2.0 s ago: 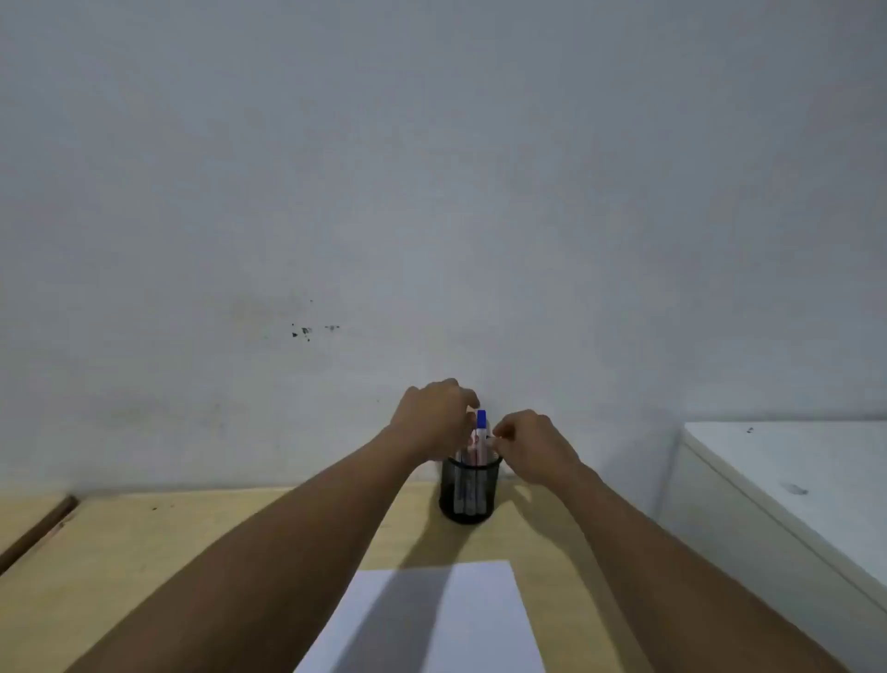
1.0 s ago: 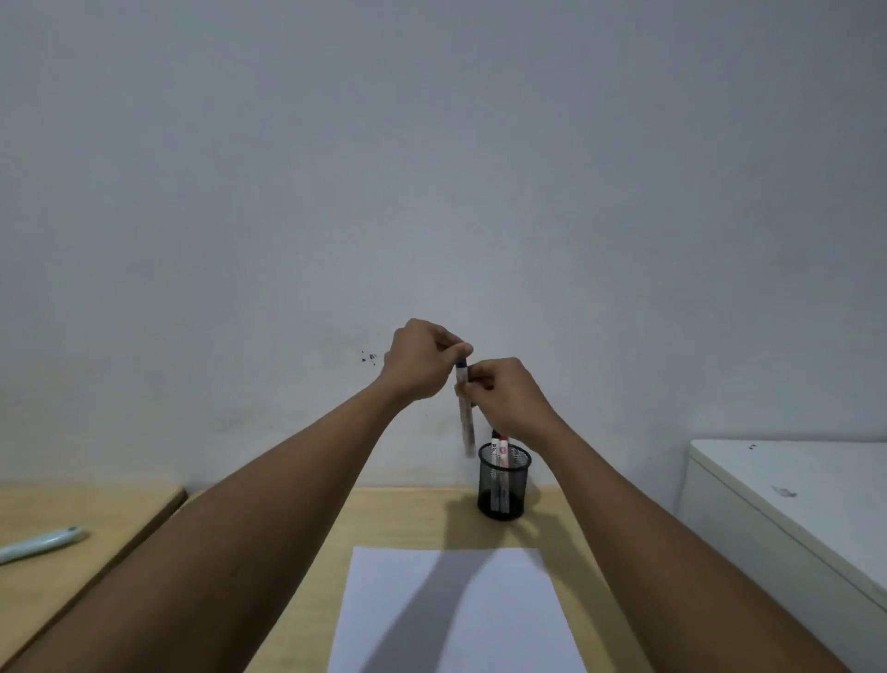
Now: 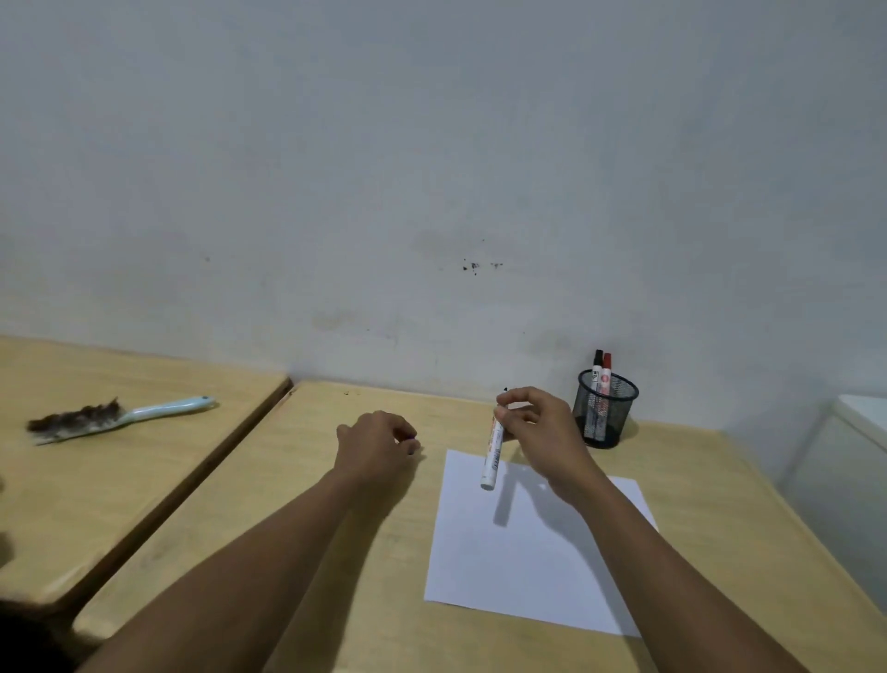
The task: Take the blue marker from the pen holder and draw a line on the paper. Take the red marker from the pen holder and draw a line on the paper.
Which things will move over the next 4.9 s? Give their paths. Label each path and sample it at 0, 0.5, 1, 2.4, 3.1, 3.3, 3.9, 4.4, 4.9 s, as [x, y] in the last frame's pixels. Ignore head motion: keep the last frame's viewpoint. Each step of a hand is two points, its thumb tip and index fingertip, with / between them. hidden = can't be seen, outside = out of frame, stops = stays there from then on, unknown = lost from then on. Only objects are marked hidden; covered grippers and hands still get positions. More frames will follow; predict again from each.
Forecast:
blue marker: [495, 441] [509, 416] [485, 422] [530, 383] [639, 395] [670, 386] [656, 336] [625, 382] [610, 396]
red marker: [603, 397] [603, 397] [603, 397] [603, 397] [603, 397] [603, 397] [603, 397] [603, 397] [612, 376]
blue marker cap: [416, 408] [413, 429] [411, 447] [411, 447] [567, 413] [596, 399] [667, 302] [632, 345] [611, 359]
left hand: [414, 434]/[415, 433] [460, 483]/[454, 463] [457, 505]/[450, 483] [425, 443]/[412, 418] [572, 421]/[573, 412] [603, 405]/[604, 395] [657, 295]/[646, 283] [610, 360]/[611, 359] [614, 346]/[609, 337]
right hand: [500, 410]/[498, 407] [474, 417]/[479, 416] [456, 430]/[462, 449] [493, 381]/[490, 394] [584, 393]/[581, 414] [616, 377]/[609, 405] [649, 330]/[651, 323] [620, 372]/[626, 335] [646, 340]/[641, 321]

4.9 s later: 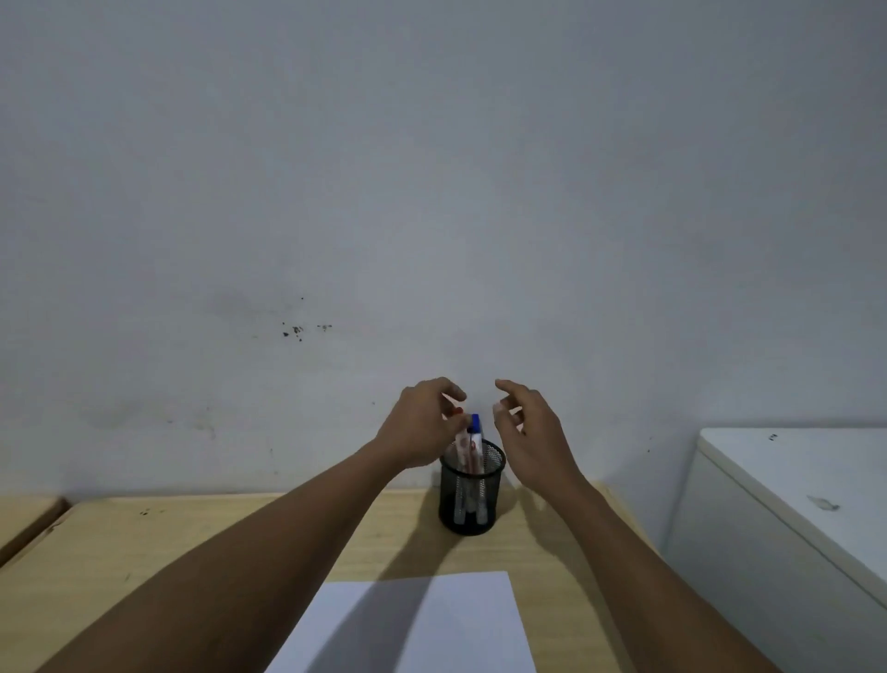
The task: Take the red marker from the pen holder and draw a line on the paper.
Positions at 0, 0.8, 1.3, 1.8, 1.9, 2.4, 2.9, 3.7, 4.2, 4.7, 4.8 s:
red marker: [464, 454] [385, 485] [353, 556] [338, 581] [329, 568] [310, 544] [307, 542] [359, 499] [446, 512] [547, 491] [547, 497]
red marker cap: [457, 412] [303, 452] [239, 545] [195, 609] [193, 621] [193, 621] [193, 621] [198, 615] [331, 552] [415, 543] [417, 538]
left hand: [467, 413]/[462, 402] [307, 430]/[312, 437] [247, 518]/[243, 518] [204, 611]/[206, 565] [207, 609]/[190, 571] outside/[252, 659] outside/[254, 649] [224, 605]/[216, 578] [322, 544]/[345, 531] [416, 535]/[428, 518] [422, 533]/[431, 522]
right hand: [499, 403]/[495, 379] [338, 454]/[329, 452] [309, 548]/[309, 517] [296, 595]/[303, 566] [288, 579]/[296, 571] [277, 556]/[282, 583] [276, 558]/[283, 594] [321, 502]/[306, 532] [389, 497]/[378, 531] [442, 480]/[432, 516] [441, 477]/[430, 523]

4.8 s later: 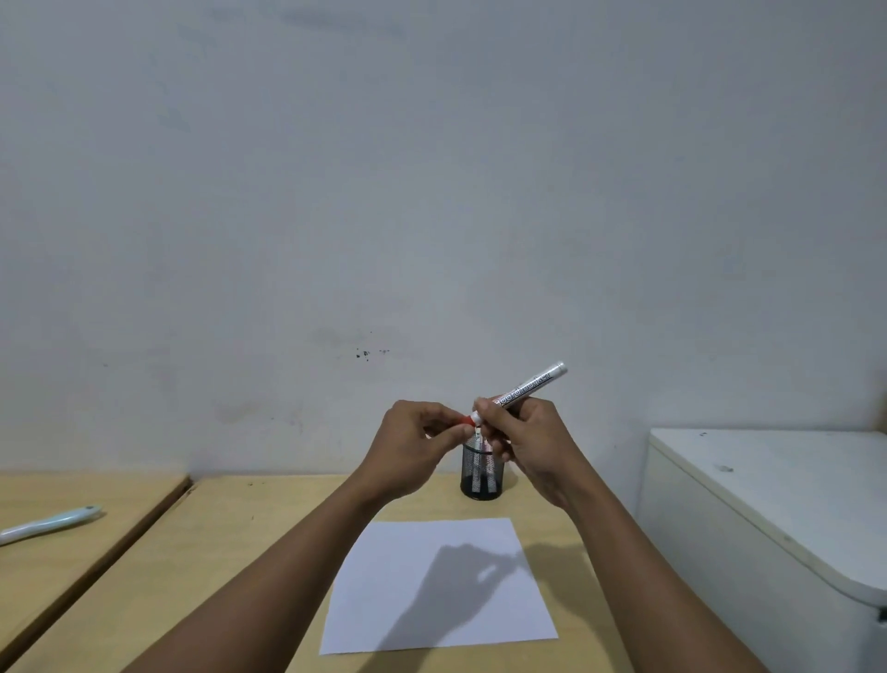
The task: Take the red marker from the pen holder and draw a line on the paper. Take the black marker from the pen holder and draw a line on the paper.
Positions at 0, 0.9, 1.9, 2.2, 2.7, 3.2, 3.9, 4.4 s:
red marker: [520, 393] [510, 380] [500, 422] [496, 437] [490, 451] stops
black marker: [477, 462] [477, 462] [477, 462] [477, 462] [474, 449] [460, 352] [482, 382] [471, 383]
red marker cap: [467, 420] [493, 370] [503, 399] [497, 414] [490, 420] stops
black marker cap: [480, 420] [480, 420] [480, 420] [480, 420] [472, 417] [433, 334] [425, 379] [413, 377]
left hand: [467, 427]/[471, 425] [499, 364]/[495, 358] [483, 416]/[480, 402] [482, 419]/[480, 407] [479, 419]/[470, 400] [444, 331]/[437, 327] [422, 366]/[425, 369] [411, 363]/[416, 373]
right hand: [476, 399]/[471, 420] [497, 386]/[497, 379] [499, 417]/[499, 390] [496, 427]/[495, 407] [496, 418]/[492, 400] [483, 357]/[498, 357] [443, 372]/[439, 378] [431, 376]/[432, 377]

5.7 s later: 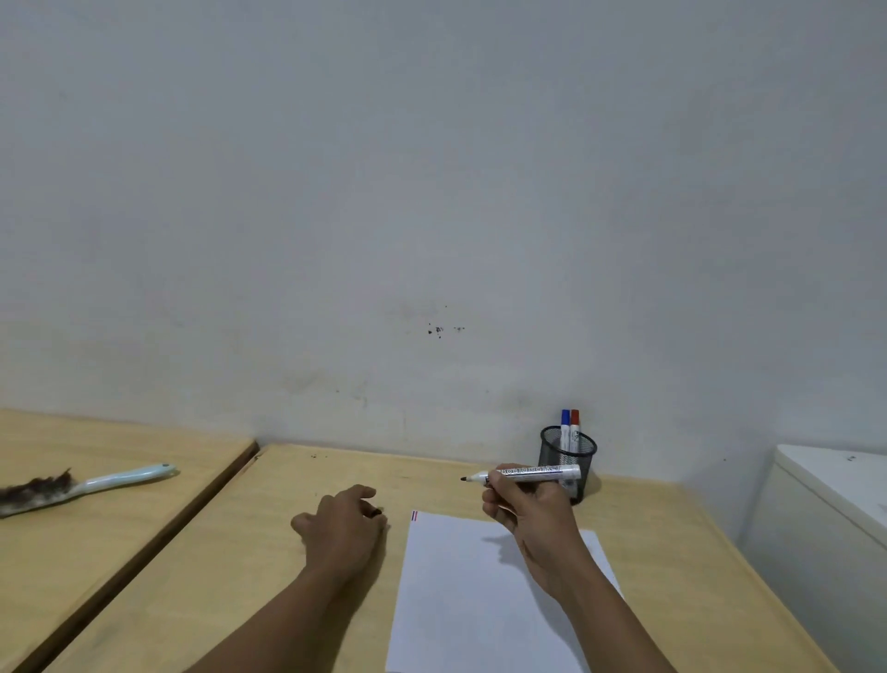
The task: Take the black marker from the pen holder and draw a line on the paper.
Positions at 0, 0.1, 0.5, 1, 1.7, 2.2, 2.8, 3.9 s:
black marker: [524, 475] [514, 476] [459, 476] [455, 486] [453, 486] [465, 467] [526, 469] [607, 449]
black marker cap: [374, 511] [374, 513] [377, 515] [377, 515] [377, 515] [377, 515] [373, 511] [542, 470]
left hand: [378, 506]/[375, 488] [377, 508]/[372, 487] [425, 565]/[424, 539] [423, 569]/[424, 542] [422, 569]/[423, 542] [424, 569]/[416, 533] [382, 512]/[384, 516] [542, 471]/[535, 464]
right hand: [490, 476]/[490, 476] [481, 476]/[478, 484] [431, 479]/[429, 498] [426, 489]/[429, 512] [426, 492]/[430, 516] [438, 468]/[435, 489] [494, 466]/[488, 488] [566, 443]/[551, 467]

